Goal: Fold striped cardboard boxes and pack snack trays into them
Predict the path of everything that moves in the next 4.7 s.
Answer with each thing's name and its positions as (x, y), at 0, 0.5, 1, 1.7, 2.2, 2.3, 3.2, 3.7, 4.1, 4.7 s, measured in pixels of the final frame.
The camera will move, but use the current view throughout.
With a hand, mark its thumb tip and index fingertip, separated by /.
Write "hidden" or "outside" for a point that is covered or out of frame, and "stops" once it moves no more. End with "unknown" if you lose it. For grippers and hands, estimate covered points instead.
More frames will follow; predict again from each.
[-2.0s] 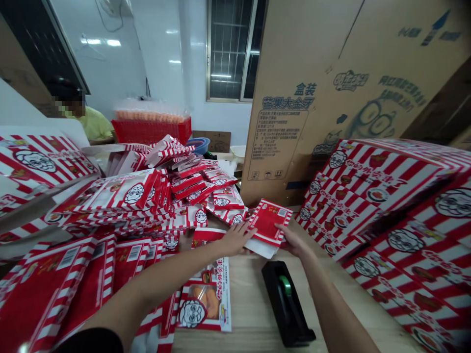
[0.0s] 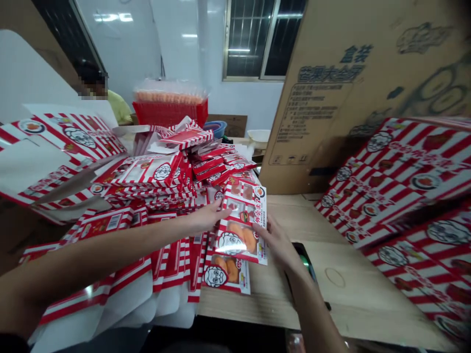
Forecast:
red and white striped snack box: (243, 223) (285, 215) (280, 215) stops
red and white striped snack box: (228, 267) (228, 256) (250, 271) (248, 283) (244, 290) (247, 288) (249, 294) (253, 301) (255, 297) (266, 299)
left hand: (233, 209)/(233, 205) (239, 221)/(239, 219) unknown
right hand: (257, 220)/(255, 209) (284, 209)/(285, 210) (253, 263)/(263, 241) (276, 288)/(277, 283) (283, 288)/(283, 294) (281, 291)/(284, 304) (276, 299)/(270, 297) (278, 321)/(269, 316) (325, 290)/(320, 285) (320, 311)/(319, 319)

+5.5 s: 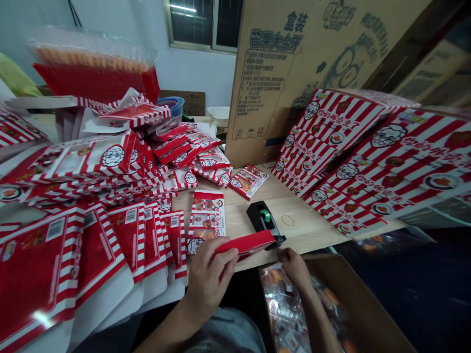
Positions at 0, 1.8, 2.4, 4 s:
red and white striped snack box: (244, 245) (274, 263) (270, 176) (254, 179)
red and white striped snack box: (207, 222) (207, 222) (207, 222) (215, 214)
left hand: (231, 256)/(235, 252) (260, 318)/(279, 317) (220, 269)/(222, 246) (229, 238)/(217, 216)

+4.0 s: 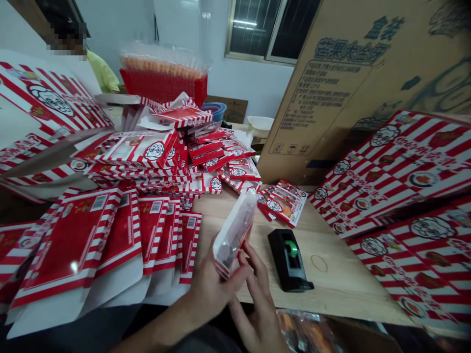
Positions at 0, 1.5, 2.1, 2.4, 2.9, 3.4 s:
red and white striped snack box: (235, 233) (243, 256) (238, 258) (240, 259) (246, 255) (249, 251)
left hand: (244, 265)/(236, 234) (215, 245)/(225, 265) (219, 257)/(229, 263) (217, 262)/(230, 263) (225, 257)/(227, 261) (226, 254)/(234, 255)
right hand: (235, 294)/(241, 258) (271, 272)/(267, 263) (264, 266)/(261, 262) (267, 275)/(259, 265) (263, 273)/(253, 264) (306, 279)/(302, 281)

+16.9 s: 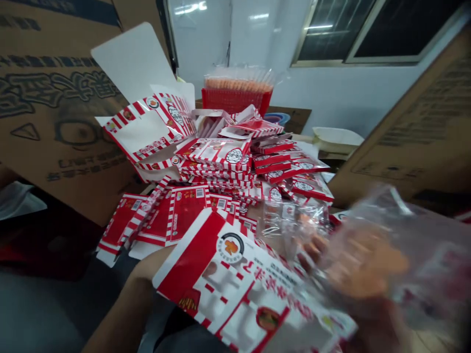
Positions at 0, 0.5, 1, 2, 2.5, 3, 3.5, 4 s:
red and white striped snack box: hidden (278, 299) (303, 312) outside outside outside outside outside
clear plastic snack tray: (397, 265) (407, 337) (372, 320) (371, 281) (355, 273) (319, 321) (289, 351) outside
right hand: (356, 300)/(327, 264) (357, 332)/(323, 317) (341, 322)/(331, 308) (378, 325)/(359, 309) (421, 274)/(415, 257) (382, 302)/(355, 286) (345, 327)/(344, 333) (386, 325)/(368, 329)

